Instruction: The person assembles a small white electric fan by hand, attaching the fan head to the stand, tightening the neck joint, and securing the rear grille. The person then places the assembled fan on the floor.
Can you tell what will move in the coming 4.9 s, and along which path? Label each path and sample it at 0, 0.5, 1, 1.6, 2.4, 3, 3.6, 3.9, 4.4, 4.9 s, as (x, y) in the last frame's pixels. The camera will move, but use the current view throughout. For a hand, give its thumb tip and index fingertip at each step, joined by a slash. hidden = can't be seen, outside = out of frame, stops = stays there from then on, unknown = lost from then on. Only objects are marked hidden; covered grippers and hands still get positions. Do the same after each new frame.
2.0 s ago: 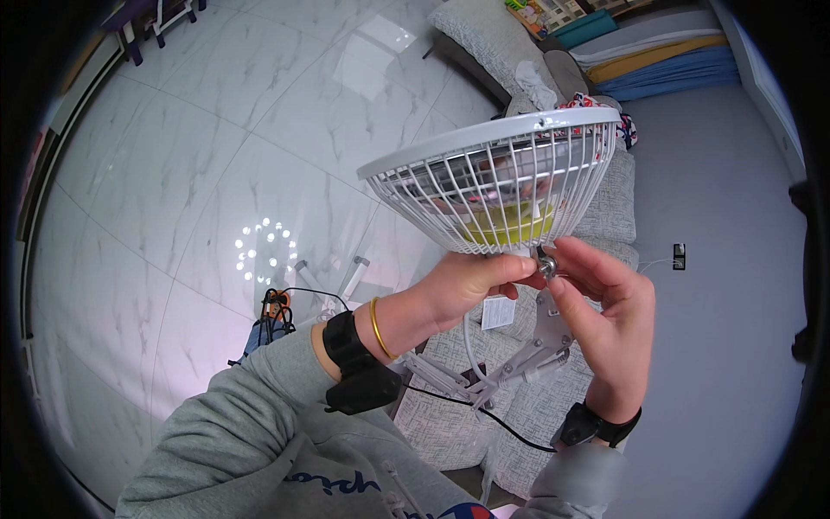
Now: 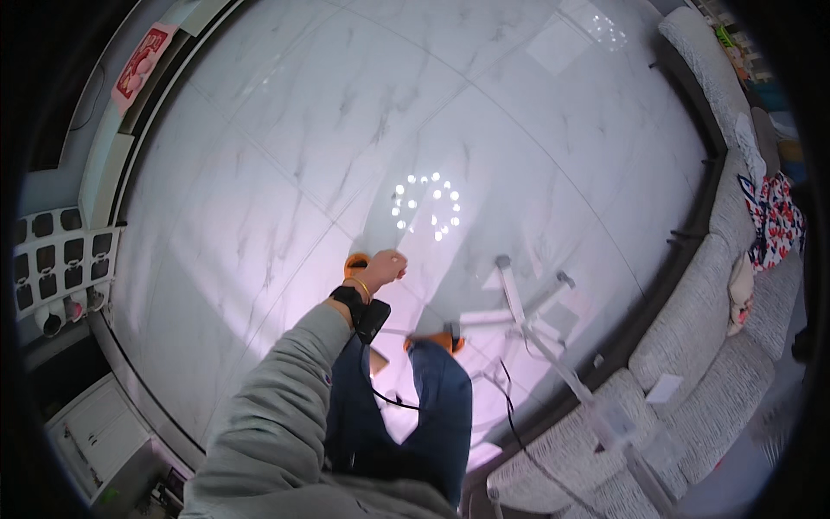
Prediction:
left hand: (406, 262)/(406, 266) (393, 203)/(392, 195) (420, 209)/(419, 210) (654, 320)/(659, 324) unknown

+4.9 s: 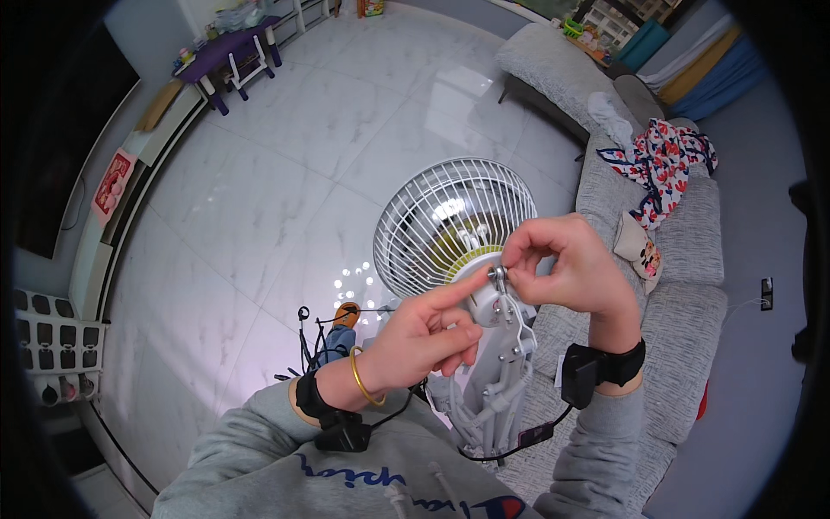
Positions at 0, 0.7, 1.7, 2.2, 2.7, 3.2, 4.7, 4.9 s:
white fan head with round grille: (454, 230) (446, 215) (468, 215) (457, 214) (455, 212) (456, 239) (474, 256) (478, 255)
left hand: (473, 332)/(485, 271) (469, 272)/(479, 255) (468, 275)/(473, 260) (462, 275)/(466, 264) (447, 257)/(448, 244) (370, 223)/(430, 231) (409, 262)/(456, 258) (414, 253)/(457, 255)
right hand: (512, 273)/(513, 266) (500, 266)/(492, 256) (502, 283)/(497, 268) (494, 278)/(489, 266) (500, 274)/(496, 263) (516, 281)/(510, 272) (517, 353)/(521, 338) (518, 351)/(522, 339)

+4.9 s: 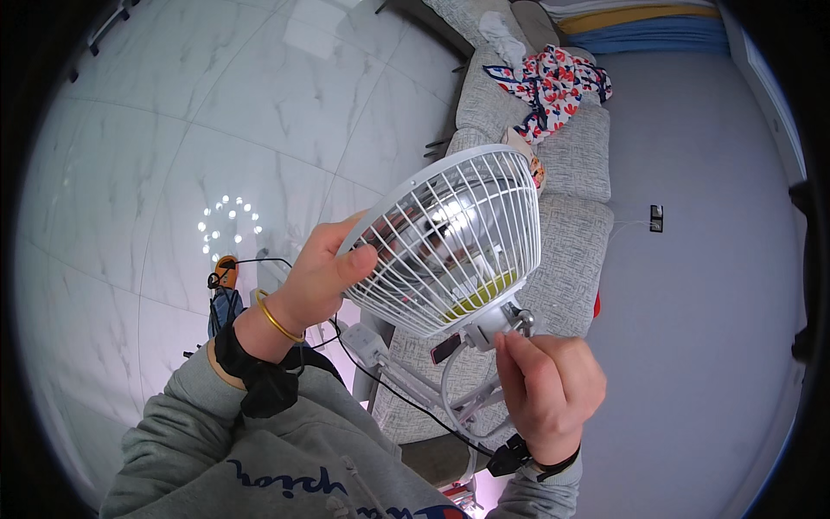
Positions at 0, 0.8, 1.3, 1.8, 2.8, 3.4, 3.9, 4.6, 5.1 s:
white fan head with round grille: (449, 243) (485, 245) (501, 246) (509, 245) (475, 246) (485, 286) (495, 284) (481, 274) (472, 261)
left hand: (371, 251)/(406, 233) (413, 257)/(433, 230) (437, 257)/(460, 205) (458, 254)/(479, 203) (390, 259)/(404, 236) (410, 298)/(424, 271) (433, 303)/(439, 268) (410, 288)/(422, 260) (388, 271)/(405, 248)
right hand: (505, 341)/(517, 337) (518, 349)/(531, 352) (522, 346)/(537, 356) (522, 336)/(541, 329) (495, 353)/(516, 347) (492, 385)/(508, 392) (499, 373)/(512, 377) (494, 363)/(507, 366) (503, 353)/(532, 348)

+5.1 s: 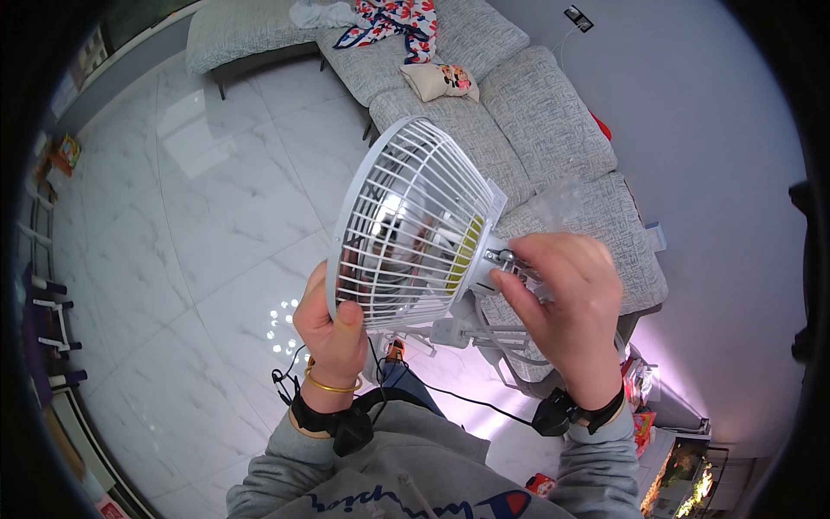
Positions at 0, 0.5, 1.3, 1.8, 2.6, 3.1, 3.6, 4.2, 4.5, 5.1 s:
white fan head with round grille: (406, 227) (395, 225) (403, 217) (399, 223) (396, 225) (390, 225) (355, 220) (371, 217) (384, 209) (397, 218)
left hand: (346, 301)/(358, 262) (322, 307)/(334, 263) (346, 315)/(339, 268) (334, 314)/(337, 269) (334, 320)/(334, 276) (317, 328)/(315, 271) (244, 343)/(240, 266) (256, 355)/(234, 283) (303, 344)/(273, 272) (362, 408)/(322, 309)
right hand: (511, 274)/(531, 249) (483, 281)/(503, 257) (486, 288)/(501, 258) (505, 300)/(494, 277) (513, 301)/(499, 282) (514, 293)/(499, 278) (495, 279)/(457, 260) (512, 285)/(495, 261) (499, 299)/(508, 265) (474, 299)/(498, 277)

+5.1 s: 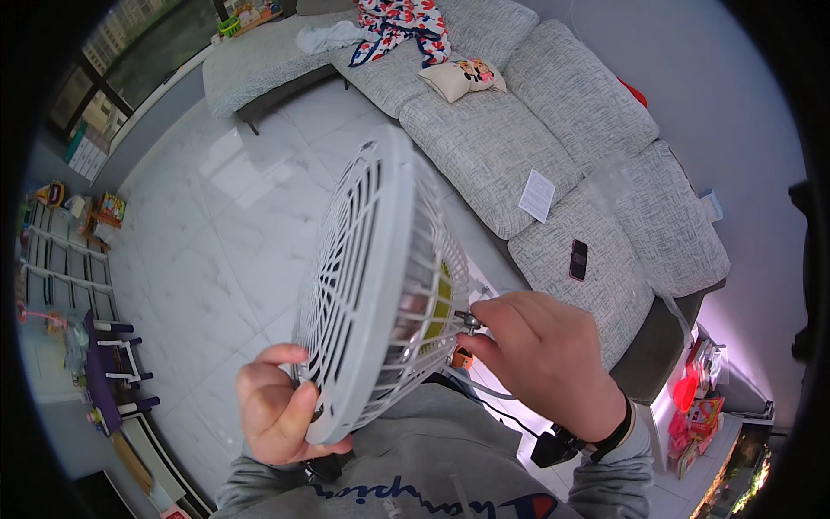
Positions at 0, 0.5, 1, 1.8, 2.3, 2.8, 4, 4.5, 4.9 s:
white fan head with round grille: (380, 285) (388, 266) (404, 256) (388, 243) (376, 260) (404, 198) (377, 224) (368, 236) (378, 236)
left hand: (362, 447)/(315, 380) (399, 433)/(359, 390) (422, 440)/(400, 394) (416, 360)/(376, 352) (363, 373)/(349, 355) (399, 390)/(292, 225) (231, 347)/(275, 267) (234, 360)/(281, 278) (235, 357)/(280, 275)
right hand: (472, 346)/(492, 325) (478, 315)/(505, 305) (479, 305)/(498, 297) (450, 376)/(412, 350) (435, 351)/(401, 331) (388, 308)/(370, 300) (498, 238)/(481, 225) (476, 251)/(451, 234) (479, 254)/(457, 240)

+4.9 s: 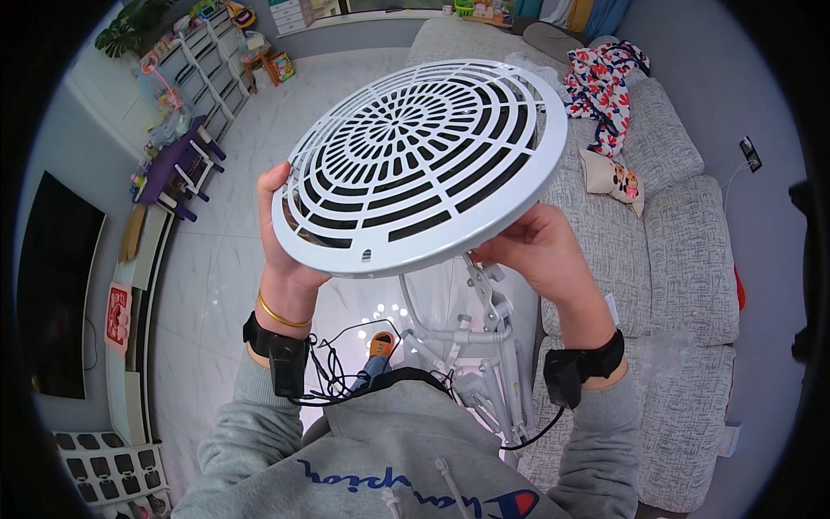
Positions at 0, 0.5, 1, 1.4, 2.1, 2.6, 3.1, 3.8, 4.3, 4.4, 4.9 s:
white fan head with round grille: (418, 169) (424, 181) (415, 171) (438, 187) (401, 160) (404, 147) (408, 154) (421, 162) (421, 163) (419, 162) (426, 163)
left hand: (285, 162)/(347, 144) (268, 168)/(330, 147) (246, 165)/(323, 134) (282, 279)/(342, 238) (379, 225)/(380, 188) (429, 238)/(429, 199) (446, 247)/(441, 191) unknown
right hand: (479, 244)/(473, 226) (479, 223)/(472, 211) (477, 239)/(465, 231) (498, 263)/(489, 234) (461, 229)/(453, 217) (464, 233)/(454, 225) (483, 242)/(475, 234) (512, 243)/(492, 219) (485, 242)/(473, 226) (489, 243)/(476, 224) (484, 234)/(473, 215)

